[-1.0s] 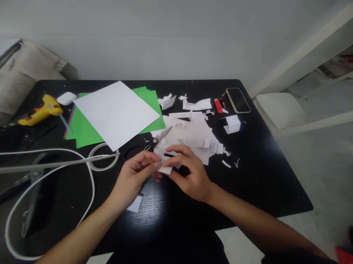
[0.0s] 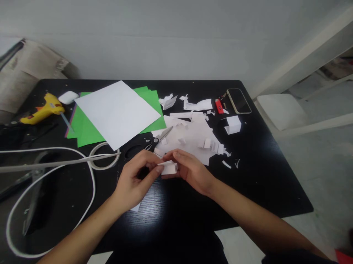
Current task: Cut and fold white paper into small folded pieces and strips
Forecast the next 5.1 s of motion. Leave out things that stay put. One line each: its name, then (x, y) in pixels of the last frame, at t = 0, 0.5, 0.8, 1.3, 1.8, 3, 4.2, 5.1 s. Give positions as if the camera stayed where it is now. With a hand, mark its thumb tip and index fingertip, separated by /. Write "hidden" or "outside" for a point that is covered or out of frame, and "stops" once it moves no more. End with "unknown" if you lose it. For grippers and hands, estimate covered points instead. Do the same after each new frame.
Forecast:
small pleated white paper strip: (168, 168) (166, 176) (166, 170) (174, 158) (183, 144) (189, 143) stops
black-handled scissors: (151, 144) (151, 144) (151, 144) (151, 144) (155, 143) (161, 157) stops
left hand: (160, 166)/(163, 166) (158, 167)/(166, 165) (145, 153)/(147, 149) (144, 153)/(140, 150) (152, 161)/(147, 153) (154, 167)/(147, 171) stops
right hand: (172, 153)/(165, 160) (165, 176)/(159, 167) (166, 170)/(164, 162) (172, 158)/(175, 152) (184, 143)/(186, 141) (187, 140)/(190, 136) stops

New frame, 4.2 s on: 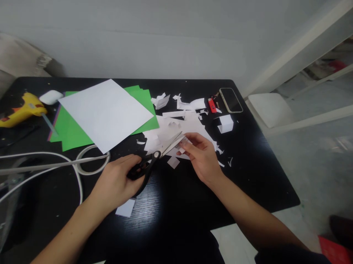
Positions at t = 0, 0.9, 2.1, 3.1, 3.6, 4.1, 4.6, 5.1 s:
small pleated white paper strip: (183, 144) (183, 144) (182, 144) (171, 154) (157, 162) (156, 167) (158, 161) (155, 167)
black-handled scissors: (153, 159) (153, 159) (152, 159) (141, 143) stops
left hand: (145, 169)/(139, 175) (145, 169)/(139, 175) (143, 168)/(135, 178) (134, 154)/(129, 150) (154, 167)/(154, 164) (147, 167)/(154, 166) (144, 163)/(142, 156) (149, 173)/(154, 171)
right hand: (179, 140)/(182, 137) (179, 141)/(182, 137) (178, 141)/(182, 137) (171, 153)/(168, 145) (156, 169)/(158, 165) (158, 169)/(160, 167) (165, 169)/(160, 166) (163, 173)/(157, 169)

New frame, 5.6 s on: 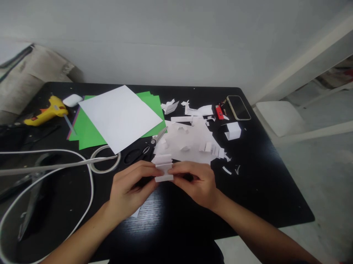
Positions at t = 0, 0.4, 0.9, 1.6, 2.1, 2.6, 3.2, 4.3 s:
small pleated white paper strip: (164, 169) (164, 165) (164, 163) (165, 163) (165, 167) (166, 168) (168, 162) (168, 163)
left hand: (159, 176)/(163, 175) (160, 175)/(162, 173) (161, 170)/(154, 167) (160, 168)/(155, 166) (159, 170)/(158, 166) (155, 171)/(164, 170) (163, 170)/(157, 166) (165, 170)/(165, 172)
right hand: (170, 176)/(166, 173) (168, 174)/(169, 174) (166, 174)/(177, 163) (167, 170)/(173, 167) (170, 169)/(169, 166) (172, 167)/(169, 167) (167, 169)/(176, 159) (166, 171)/(174, 158)

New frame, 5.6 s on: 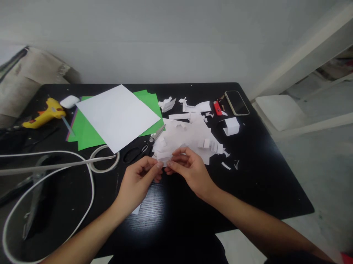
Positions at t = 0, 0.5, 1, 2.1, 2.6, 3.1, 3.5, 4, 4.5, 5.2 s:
small pleated white paper strip: (164, 159) (165, 158) (162, 159) (164, 164) (162, 164) (159, 159) (160, 161) (161, 161) (167, 154) (183, 143)
black-handled scissors: (148, 144) (148, 144) (148, 144) (148, 144) (148, 144) (148, 144) (148, 144) (148, 144) (148, 144) (144, 138)
left hand: (163, 163)/(162, 170) (163, 164)/(162, 165) (164, 167)/(155, 161) (160, 167)/(159, 168) (158, 163)/(156, 161) (158, 163)/(153, 161) (159, 166)/(157, 162) (156, 165)/(159, 163) (142, 153)/(140, 149) (140, 153)/(135, 147)
right hand: (166, 163)/(173, 156) (165, 165)/(172, 159) (167, 166)/(174, 160) (166, 166)/(167, 165) (166, 165)/(166, 161) (167, 165)/(169, 157) (166, 171)/(168, 155) (166, 168)/(167, 153) (171, 157)/(171, 150) (185, 140)/(186, 144)

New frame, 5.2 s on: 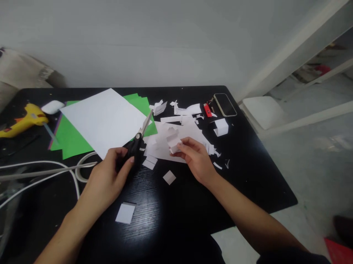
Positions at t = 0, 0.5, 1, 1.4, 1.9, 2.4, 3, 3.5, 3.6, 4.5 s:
small pleated white paper strip: (175, 146) (180, 143) (182, 146) (181, 144) (178, 149) (178, 153) (177, 154) (177, 154) (177, 154) (175, 152)
black-handled scissors: (136, 142) (142, 154) (149, 167) (149, 166) (151, 166) (152, 166) (152, 166) (152, 165) (152, 165) (140, 152)
right hand: (177, 143)/(178, 147) (182, 139)/(181, 142) (178, 141)/(181, 141) (177, 143)/(182, 141) (174, 148)/(176, 146) (171, 151)/(173, 149) (170, 152)/(171, 149) stops

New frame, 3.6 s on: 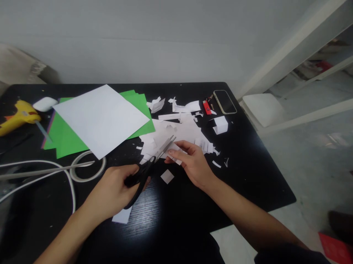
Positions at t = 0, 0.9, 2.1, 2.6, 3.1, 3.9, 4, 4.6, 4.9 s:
small pleated white paper strip: (175, 153) (172, 150) (157, 167) (159, 168) (152, 169) (155, 168) (155, 167) (157, 171) (153, 170)
black-handled scissors: (149, 164) (137, 151) (134, 148) stops
left hand: (149, 177)/(135, 189) (138, 164)/(127, 171) (148, 174)/(156, 165) (148, 173)/(153, 172) (147, 170)/(147, 167) (151, 174)/(152, 167) (152, 172)/(152, 167) (152, 173)/(153, 170) (149, 172)/(152, 169)
right hand: (168, 151)/(169, 148) (167, 151)/(167, 146) (153, 173)/(157, 167) (151, 180)/(159, 158) (152, 179)/(158, 165) (153, 174)/(160, 166) (153, 173)/(161, 164) (153, 178)/(161, 170) (154, 178)/(154, 169)

